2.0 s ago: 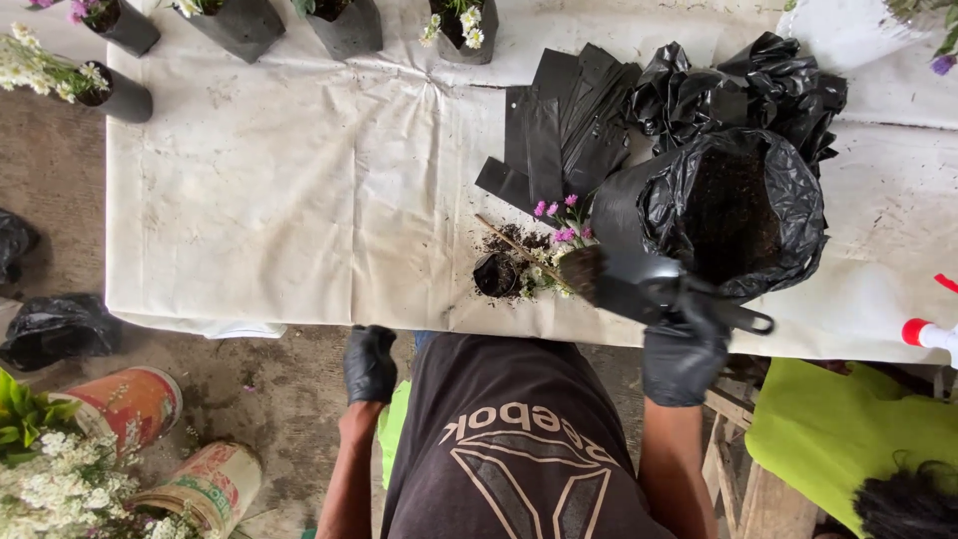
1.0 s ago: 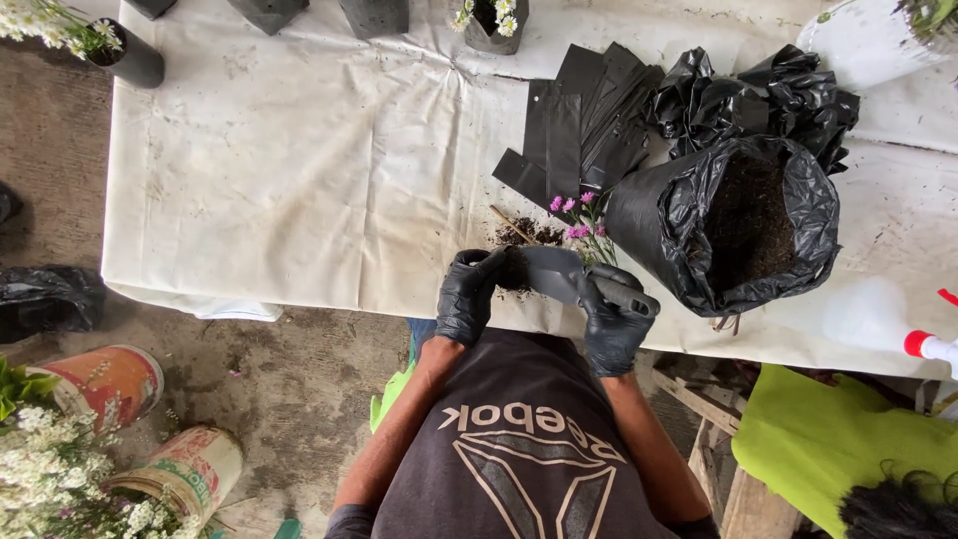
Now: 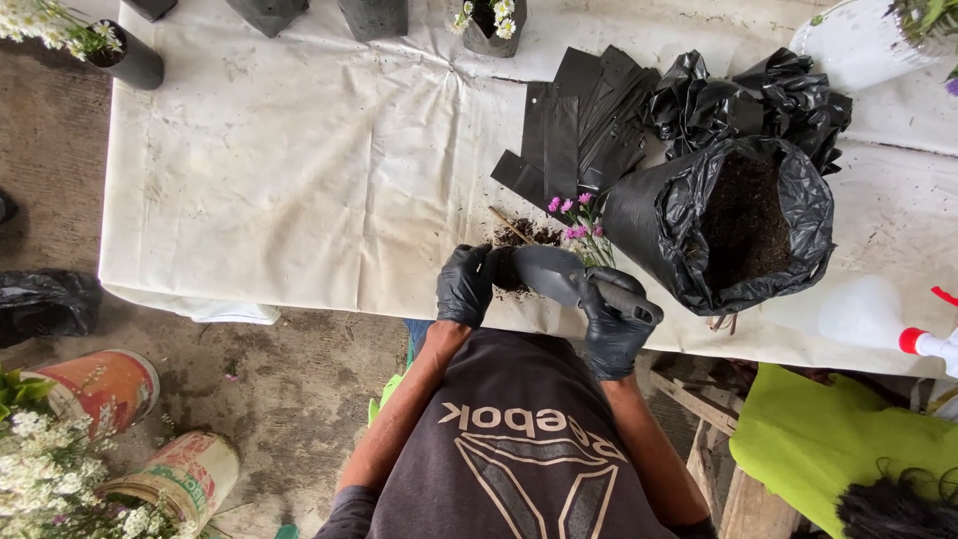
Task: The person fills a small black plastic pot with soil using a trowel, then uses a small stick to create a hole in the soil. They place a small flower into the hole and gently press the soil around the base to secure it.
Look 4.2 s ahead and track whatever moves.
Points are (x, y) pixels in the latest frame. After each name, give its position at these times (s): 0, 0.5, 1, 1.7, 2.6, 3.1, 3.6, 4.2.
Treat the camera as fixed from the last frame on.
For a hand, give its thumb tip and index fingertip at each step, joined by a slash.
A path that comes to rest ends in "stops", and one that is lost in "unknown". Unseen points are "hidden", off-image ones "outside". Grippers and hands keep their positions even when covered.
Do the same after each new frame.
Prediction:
black garden trowel: (576, 281) (576, 281) (570, 276) (567, 286) (821, 300) (769, 280) (785, 296) (605, 285)
left hand: (499, 251)/(492, 248) (499, 256)/(492, 246) (500, 260)/(494, 247) (509, 256)/(496, 245) (503, 256)/(494, 245) (503, 260)/(491, 247) (490, 260)/(485, 250) (485, 267)/(483, 256)
right hand: (574, 277)/(589, 278) (574, 278)/(587, 279) (573, 271)/(586, 271) (565, 276)/(575, 278) (852, 314)/(834, 305) (768, 268)/(784, 287) (798, 302)/(805, 295) (612, 281)/(624, 275)

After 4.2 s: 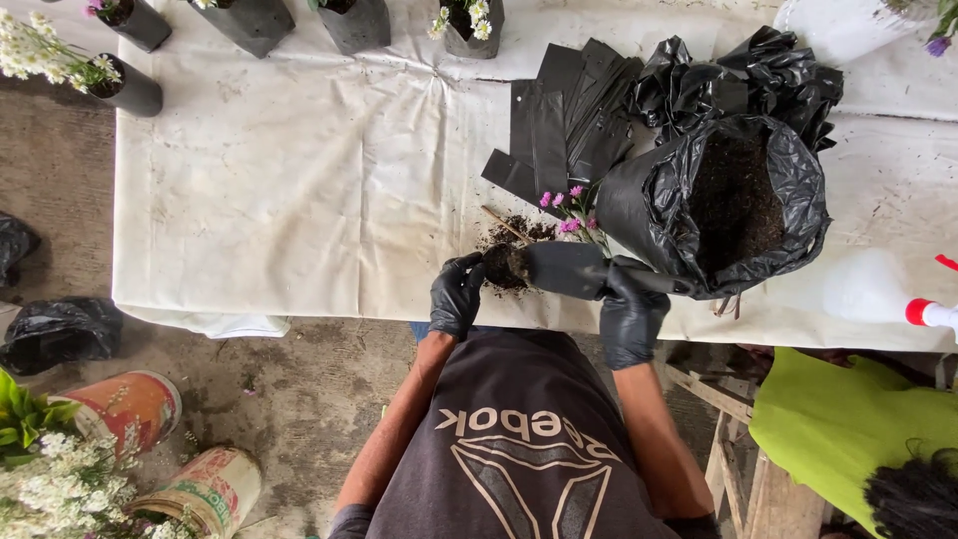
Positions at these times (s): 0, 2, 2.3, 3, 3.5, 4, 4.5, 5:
black garden trowel: (599, 273) (784, 173) stops
thin wooden stick: (512, 229) (512, 229) (512, 229) (510, 209) (546, 234) (482, 277) (456, 279) (459, 272)
left hand: (481, 264)/(479, 254) (478, 271)/(475, 262) (498, 289)/(474, 247) (511, 289)/(490, 238) (515, 286)/(490, 236) (516, 288)/(492, 240) (510, 291)/(491, 241) (507, 292)/(492, 242)
right hand: (605, 268)/(617, 262) (774, 158)/(782, 180) (754, 201)/(751, 183) (531, 232)/(525, 212) (571, 228)/(567, 225) (513, 265)/(513, 258) (501, 266)/(502, 260) (502, 265)/(503, 258)

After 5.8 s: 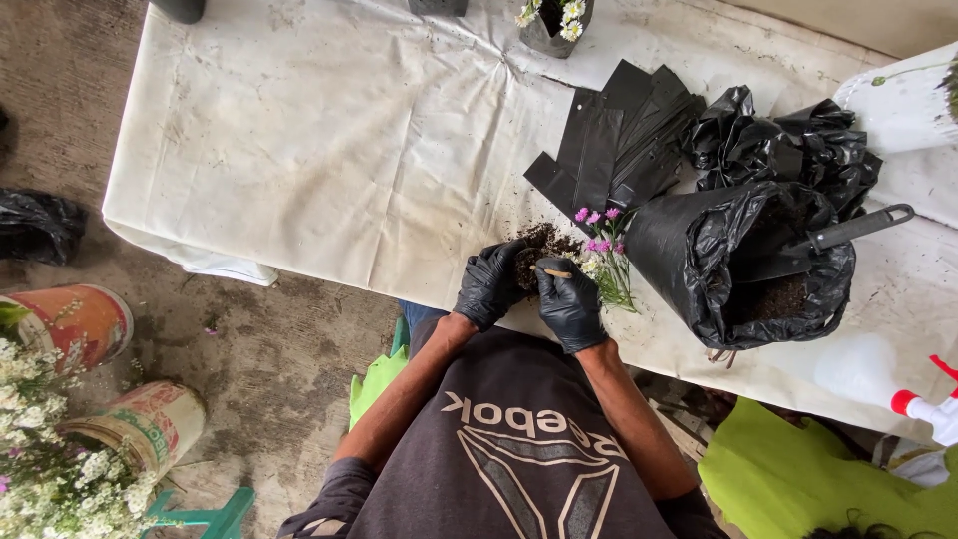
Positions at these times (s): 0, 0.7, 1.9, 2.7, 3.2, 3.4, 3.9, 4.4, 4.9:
thin wooden stick: (552, 271) (535, 262) (553, 271) (559, 267) (547, 275) (549, 267) (562, 274) stops

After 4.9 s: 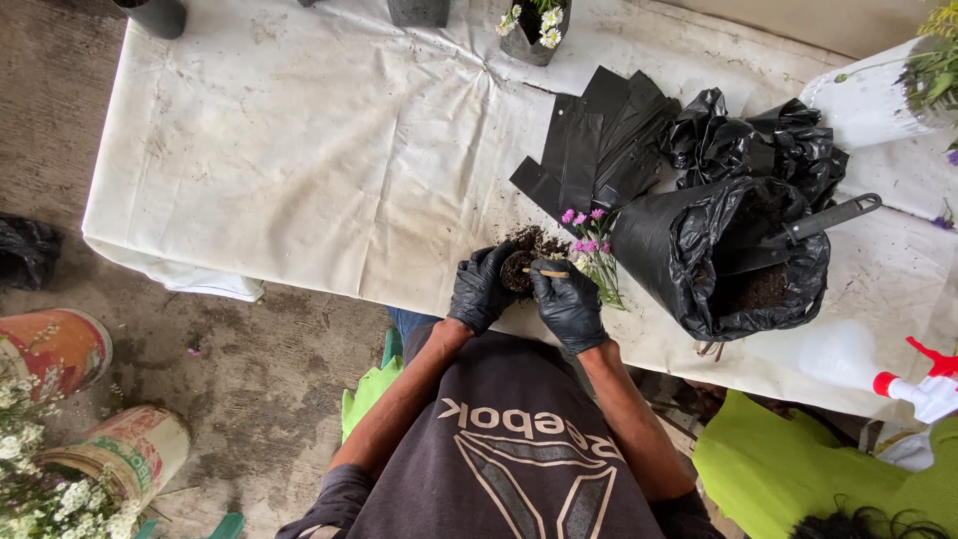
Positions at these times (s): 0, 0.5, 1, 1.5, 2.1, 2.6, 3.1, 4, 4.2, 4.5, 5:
thin wooden stick: (546, 273) (545, 275) (545, 281) (541, 279) (596, 276) (555, 193) stops
small black plastic pot: (518, 273) (519, 272) (518, 272) (518, 272) (526, 273) (531, 273) (536, 271) (541, 276) (543, 274) (556, 278) (556, 278)
right hand: (532, 269)/(535, 265) (531, 271)/(532, 265) (529, 276)/(530, 272) (523, 272)/(525, 268) (583, 270)/(584, 264) (554, 184)/(547, 175) (598, 289)/(595, 274) (604, 290)/(605, 285) (614, 290)/(613, 282) (623, 293)/(625, 285) (616, 291)/(619, 280)

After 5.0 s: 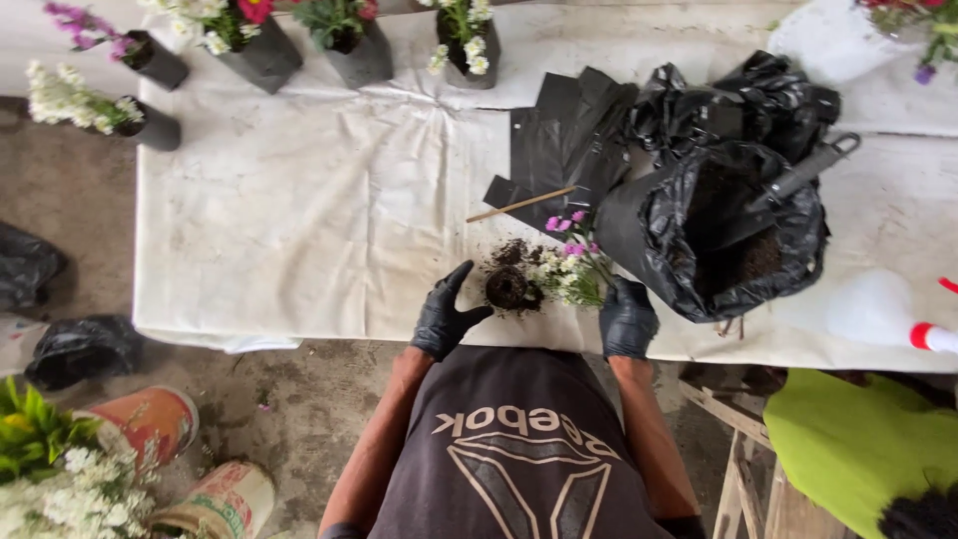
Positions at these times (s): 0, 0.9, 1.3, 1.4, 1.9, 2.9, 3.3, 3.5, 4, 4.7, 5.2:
pink flower sprig: (576, 241) (586, 240) (562, 241) (549, 250) (524, 260) (526, 292) (527, 292) (523, 291) (523, 289) (513, 292) (509, 292)
left hand: (492, 312)/(471, 259) (484, 293)/(468, 259) (536, 287)/(530, 264) (540, 283)/(534, 259) (524, 291)/(511, 254) (517, 292)/(515, 273) (519, 295)/(520, 280) (515, 296)/(514, 282) (516, 295)/(514, 276) (514, 301)/(502, 264) (508, 291)/(508, 282)
right hand: (613, 287)/(612, 275) (618, 278)/(617, 266) (556, 290)/(560, 281) (541, 292)/(547, 282) (516, 279)/(519, 269) (509, 287)/(516, 273) (522, 278)/(522, 270) (515, 285)/(521, 272) (504, 301)/(514, 278) (529, 210)/(529, 198) (529, 200)/(530, 196)

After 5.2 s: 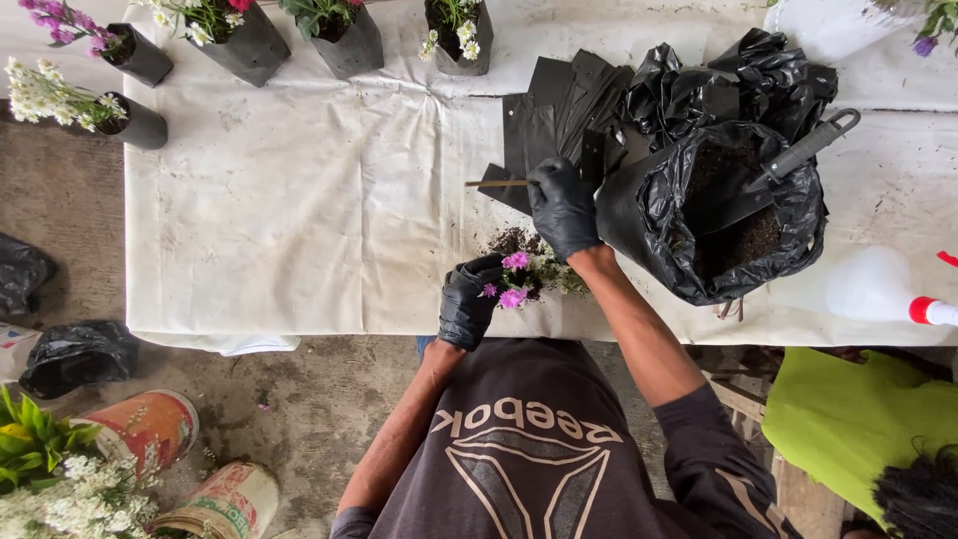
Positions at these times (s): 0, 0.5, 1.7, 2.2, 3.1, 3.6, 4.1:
thin wooden stick: (521, 183) (641, 248) (586, 286) (577, 274) (587, 277) stops
right hand: (527, 187)/(527, 183) (609, 243)/(614, 239) (558, 275)/(556, 270) (549, 274)/(546, 274) (558, 268)/(557, 263) (563, 271)/(559, 269) (555, 268)/(552, 264)

